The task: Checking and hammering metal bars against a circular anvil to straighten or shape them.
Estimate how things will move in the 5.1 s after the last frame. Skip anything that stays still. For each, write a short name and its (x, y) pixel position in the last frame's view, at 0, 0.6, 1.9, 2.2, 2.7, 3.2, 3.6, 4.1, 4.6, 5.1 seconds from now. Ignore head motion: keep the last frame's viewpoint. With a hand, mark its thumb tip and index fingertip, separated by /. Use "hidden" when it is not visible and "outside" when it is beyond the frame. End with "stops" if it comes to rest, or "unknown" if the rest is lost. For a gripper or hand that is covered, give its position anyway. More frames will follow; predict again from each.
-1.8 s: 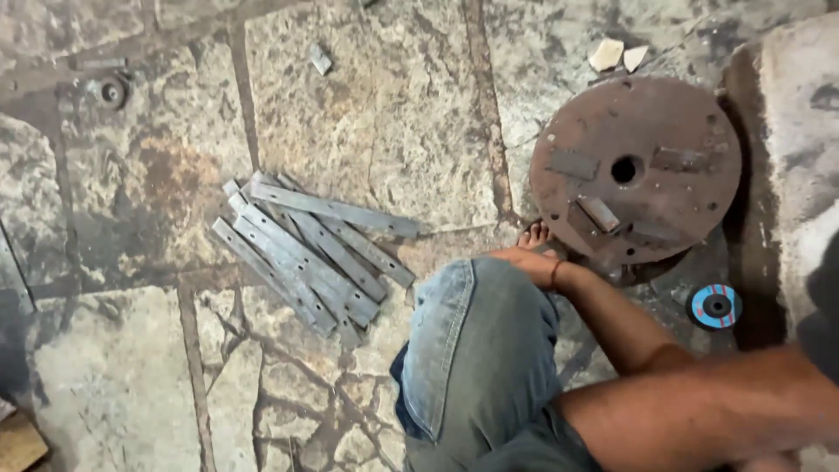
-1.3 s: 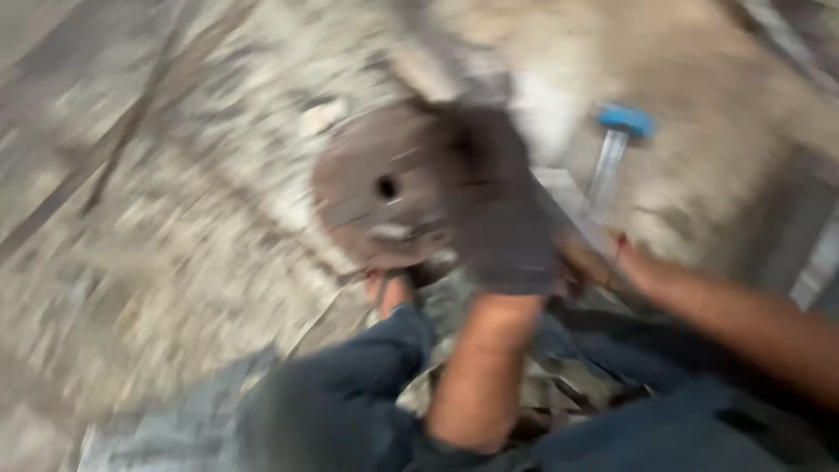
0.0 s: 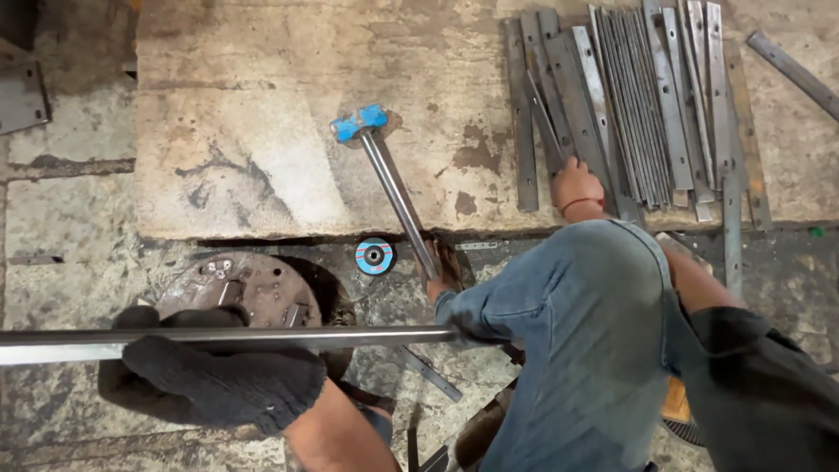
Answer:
shiny steel straightedge: (197, 342) (104, 353) (255, 298) (260, 298) (272, 293) (272, 292) (271, 291) (233, 308) (287, 278) (295, 276)
flat steel bar with holes: (548, 125) (449, 72) (307, 276) (311, 277) (312, 281) (315, 276) (316, 279) (339, 265) (334, 275) (336, 273)
left hand: (133, 348)/(142, 327) (102, 373)/(81, 359) (238, 303)/(239, 277) (237, 295)/(240, 272) (250, 290)/(249, 267) (251, 288)/(248, 268) (248, 287)/(245, 268) (208, 306)/(210, 283) (268, 277)/(268, 262) (278, 275)/(276, 259)
right hand: (561, 172)/(572, 166) (431, 60)/(416, 4) (325, 310)/(307, 241) (331, 302)/(312, 237) (331, 303)/(312, 237) (335, 292)/(316, 226) (329, 324)/(308, 237) (349, 268)/(315, 226) (333, 295)/(332, 244) (334, 291)/(332, 236)

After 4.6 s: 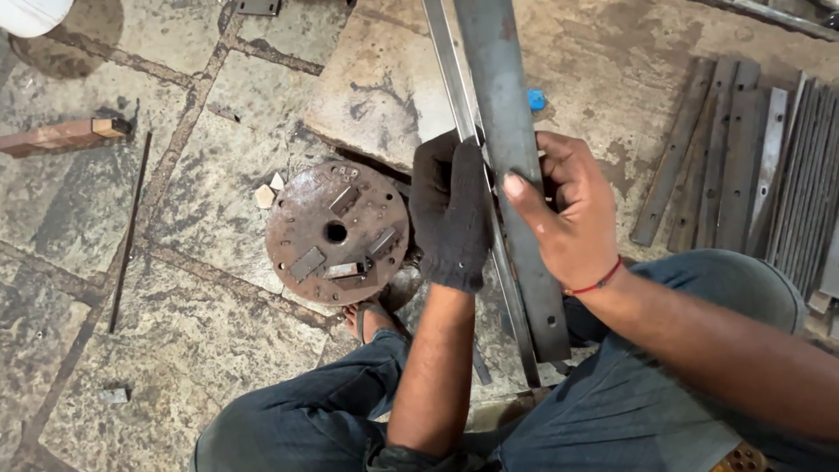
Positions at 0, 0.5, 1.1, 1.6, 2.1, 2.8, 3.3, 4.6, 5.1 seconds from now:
shiny steel straightedge: (477, 160) (484, 162) (479, 160) (486, 166) (481, 166) (453, 161) (498, 163) (502, 166) (503, 168)
flat steel bar with holes: (516, 170) (519, 169) (516, 171) (520, 177) (515, 173) (528, 172) (529, 164) stops
left hand: (468, 151)/(469, 143) (475, 152)/(475, 144) (474, 153)/(473, 146) (477, 154)/(478, 145) (473, 152)/(474, 146) (446, 147)/(454, 144) (485, 154)/(491, 151) (495, 156)/(497, 151) (495, 159)/(498, 155)
right hand: (510, 184)/(525, 147) (513, 179)/(529, 140) (512, 182)/(527, 143) (514, 181)/(529, 143) (510, 182)/(525, 143) (535, 173)/(513, 186) (544, 162)/(539, 196) stops

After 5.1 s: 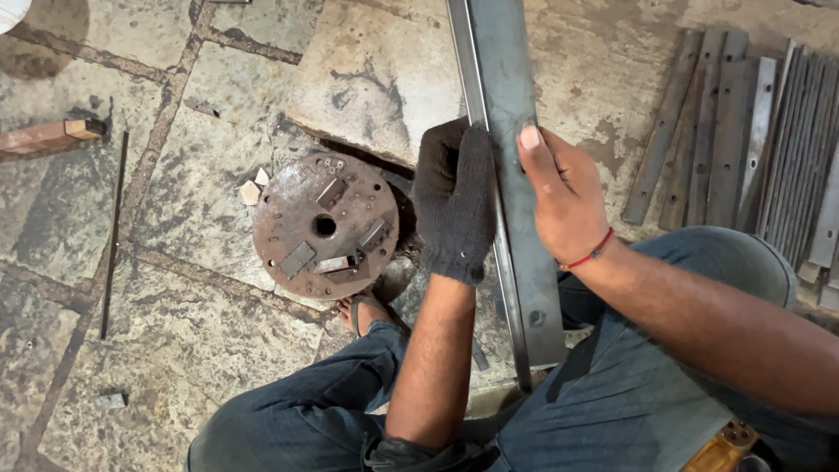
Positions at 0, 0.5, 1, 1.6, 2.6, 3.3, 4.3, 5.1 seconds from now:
flat steel bar with holes: (514, 139) (517, 137) (515, 138) (508, 145) (508, 148) (507, 149) (506, 160) (510, 159)
left hand: (475, 138)/(478, 134) (475, 136)/(479, 134) (474, 135)/(477, 132) (467, 135)/(472, 135) (468, 136)/(470, 136) (464, 138)/(467, 132) (458, 133)/(462, 132) (466, 135)/(469, 132)
right hand: (529, 134)/(526, 169) (531, 134)/(528, 171) (527, 135)/(526, 170) (522, 142)/(523, 177) (520, 144)/(525, 178) (505, 156)/(499, 163) (504, 155)/(515, 141) (509, 151)/(521, 138)

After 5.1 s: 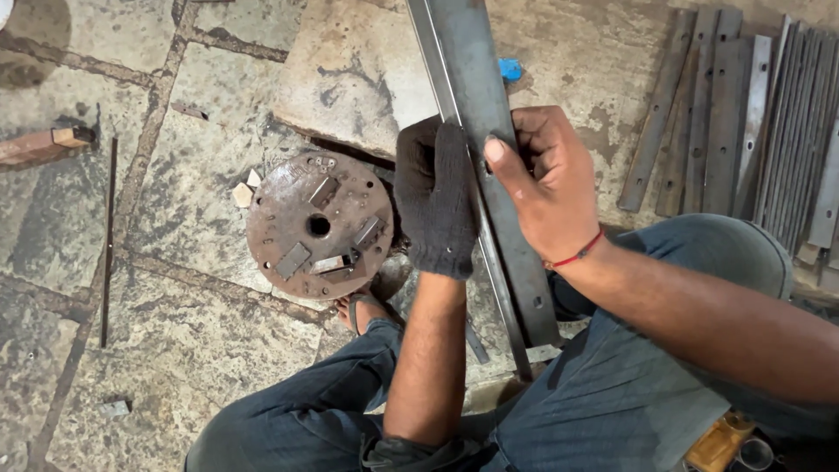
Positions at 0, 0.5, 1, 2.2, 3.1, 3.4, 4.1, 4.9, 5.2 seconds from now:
right hand: (492, 147)/(504, 133) (493, 146)/(503, 134) (492, 148)/(501, 132) (491, 151)/(497, 126) (478, 161)/(494, 117) (506, 144)/(509, 165) (512, 139)/(516, 176) (513, 137)/(513, 173) (512, 139)/(511, 170)

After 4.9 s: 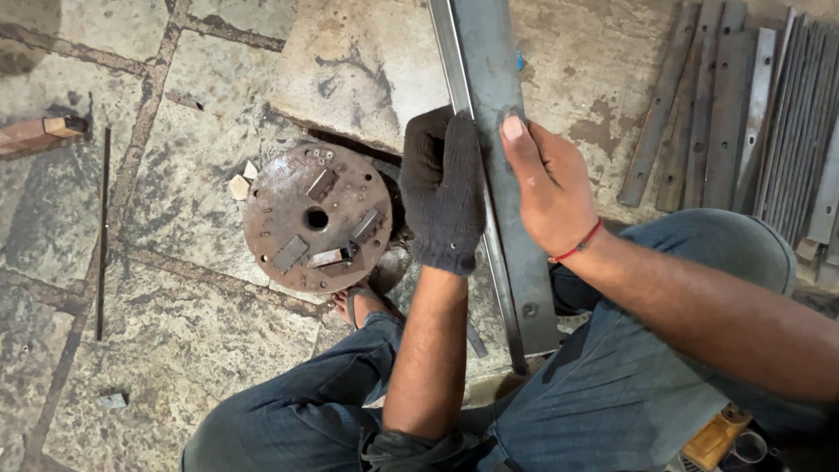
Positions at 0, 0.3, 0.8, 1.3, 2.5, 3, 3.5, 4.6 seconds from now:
shiny steel straightedge: (469, 134) (467, 136) (468, 136) (470, 137) (467, 279) stops
flat steel bar with holes: (501, 131) (498, 134) (499, 136) (500, 135) (396, 197) (384, 184) (359, 211) (362, 208)
blue-headed hammer: (520, 63) (520, 63) (520, 63) (520, 63) (520, 63) (520, 63) (450, 139) (282, 184)
left hand: (460, 125)/(465, 122) (459, 126)/(464, 123) (457, 125)/(461, 124) (458, 126)/(463, 125) (433, 245)/(437, 260) (429, 254)/(426, 270) (411, 258)/(414, 266) (416, 252)/(420, 258)
right hand: (512, 126)/(511, 163) (511, 127)/(510, 160) (508, 129)/(510, 161) (509, 129)/(511, 161) (430, 225)/(446, 210) (400, 218)/(386, 212) (467, 154)/(494, 125) (365, 225)/(372, 214)

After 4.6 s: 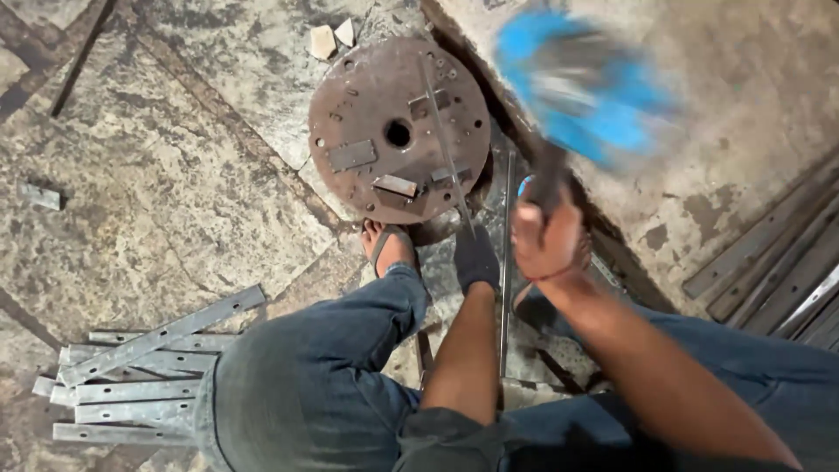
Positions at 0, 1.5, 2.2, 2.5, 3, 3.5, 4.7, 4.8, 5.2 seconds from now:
shiny steel straightedge: (506, 262) (506, 262) (506, 262) (506, 262) (506, 262) (506, 262) (514, 121) (539, 108) (638, 82)
flat steel bar with holes: (446, 144) (451, 160) (438, 130) (438, 129) (448, 125) (595, 107) (667, 99) (684, 111) (762, 115)
blue-headed hammer: (557, 138) (482, 165) (502, 154) (483, 176) (625, 137) (653, 154) stops
left hand: (479, 226)/(473, 231) (493, 235)/(486, 239) (480, 210)/(478, 219) (483, 204)/(477, 204) (492, 200)/(478, 209) (583, 219)/(583, 227) (549, 155)/(538, 146) (577, 120)/(574, 108) (705, 112)/(715, 41)
right hand: (521, 208)/(522, 192) (493, 209)/(506, 208) (505, 218)/(517, 220) (495, 215)/(511, 219) (606, 170)/(622, 171) (591, 128)/(577, 135) (662, 126)/(654, 132) (682, 131)/(667, 137) (768, 148)/(716, 124)

